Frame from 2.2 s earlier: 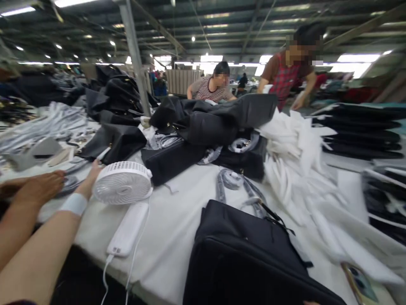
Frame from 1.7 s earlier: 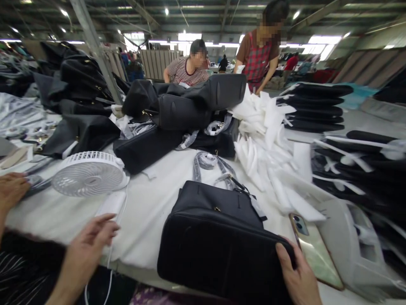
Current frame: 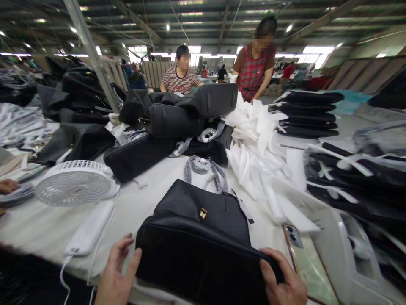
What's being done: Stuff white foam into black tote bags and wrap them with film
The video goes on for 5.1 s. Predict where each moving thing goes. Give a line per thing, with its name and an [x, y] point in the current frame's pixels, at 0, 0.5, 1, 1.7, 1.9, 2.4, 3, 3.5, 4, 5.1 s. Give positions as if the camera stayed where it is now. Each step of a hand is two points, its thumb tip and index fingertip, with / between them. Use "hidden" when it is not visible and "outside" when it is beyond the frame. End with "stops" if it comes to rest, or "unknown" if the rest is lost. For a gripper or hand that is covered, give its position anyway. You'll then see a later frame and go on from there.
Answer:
black tote bag: [203, 246] [207, 238] [202, 244] [189, 255] [189, 258] [186, 262] [190, 260] [191, 265] [195, 270] [188, 268]
left hand: [139, 248]/[133, 238] [200, 209]/[197, 216] [207, 227]/[196, 222] [204, 274]/[196, 256] [202, 279]/[195, 258] [195, 282]/[192, 259] [190, 275]/[193, 260] [186, 279]/[191, 263] [186, 281]/[190, 265] [182, 298]/[188, 283]
right hand: [262, 254]/[260, 249] [216, 180]/[218, 180] [216, 190]/[214, 191] [200, 242]/[201, 241] [200, 251]/[201, 251] [212, 238]/[201, 239] [203, 242]/[190, 237] [200, 241]/[191, 233] [204, 246]/[194, 236] [200, 239]/[195, 234]

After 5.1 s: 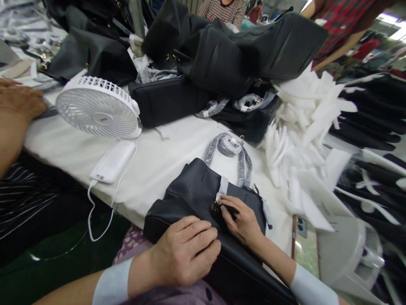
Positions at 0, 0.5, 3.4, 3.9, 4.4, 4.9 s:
black tote bag: [213, 229] [205, 226] [370, 224] [214, 213] [219, 205] [219, 224]
right hand: [223, 207]/[218, 201] [227, 196]/[225, 201] unknown

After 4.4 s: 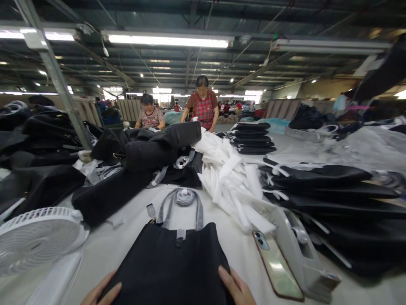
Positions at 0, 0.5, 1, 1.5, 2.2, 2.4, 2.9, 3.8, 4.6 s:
black tote bag: [174, 267] [180, 290] [182, 291] [182, 255] [179, 266] [184, 274] [180, 272] stops
left hand: [116, 276]/[120, 263] [132, 287]/[132, 270] outside/[127, 304] [123, 275]/[122, 271] [122, 294]/[123, 282] [128, 295]/[131, 292] outside/[132, 267] [140, 256]/[136, 268] [157, 266]/[154, 243]
right hand: [217, 268]/[212, 259] [225, 268]/[225, 257] outside/[229, 268] [223, 268]/[226, 257] [231, 273]/[228, 272] [231, 278]/[232, 284] [227, 294]/[218, 262] [218, 251]/[224, 252] [202, 268]/[202, 243]

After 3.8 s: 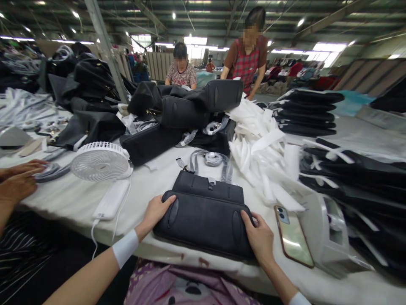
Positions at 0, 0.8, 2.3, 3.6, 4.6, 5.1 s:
white foam strip: hidden hidden [294, 168] [282, 151] [198, 193] [198, 194]
left hand: [174, 196]/[170, 203] [190, 207]/[187, 191] [213, 238]/[218, 215] [205, 228]/[209, 223] [170, 188]/[164, 195] [159, 194]/[157, 198]
right hand: [244, 212]/[246, 215] [225, 219]/[228, 203] [287, 157]/[270, 163] [286, 180]/[297, 168] [224, 198]/[219, 193] [222, 199]/[221, 196]

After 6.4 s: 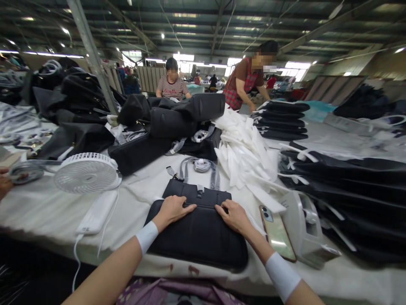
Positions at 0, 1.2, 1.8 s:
left hand: [195, 205]/[184, 204] [193, 212]/[182, 212] [160, 215]/[159, 205]
right hand: [216, 205]/[221, 212] [222, 207]/[221, 209] [232, 220]/[229, 215]

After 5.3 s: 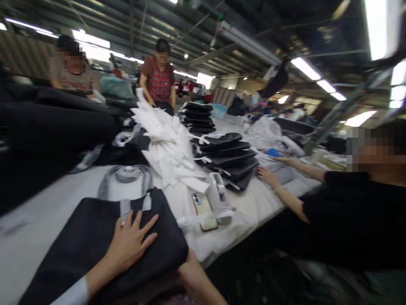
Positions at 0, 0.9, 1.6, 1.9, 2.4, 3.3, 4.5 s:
black tote bag: [111, 250] [117, 239] [122, 244] [116, 247] [123, 247] [119, 246] [123, 244]
white foam sheet: [192, 182] [192, 182] [192, 182] [192, 182] [192, 176] [180, 207] [178, 198]
left hand: [155, 236]/[159, 217] [154, 225]/[151, 208] [58, 253]/[52, 246] [135, 208]/[137, 190] [160, 215]/[159, 199] [158, 215]/[158, 199] [154, 212]/[158, 208]
right hand: [174, 246]/[172, 236] [156, 222]/[154, 211] [151, 222]/[146, 212] [150, 224]/[145, 213] [196, 185]/[193, 181] [193, 220]/[190, 212] [180, 205]/[185, 214]

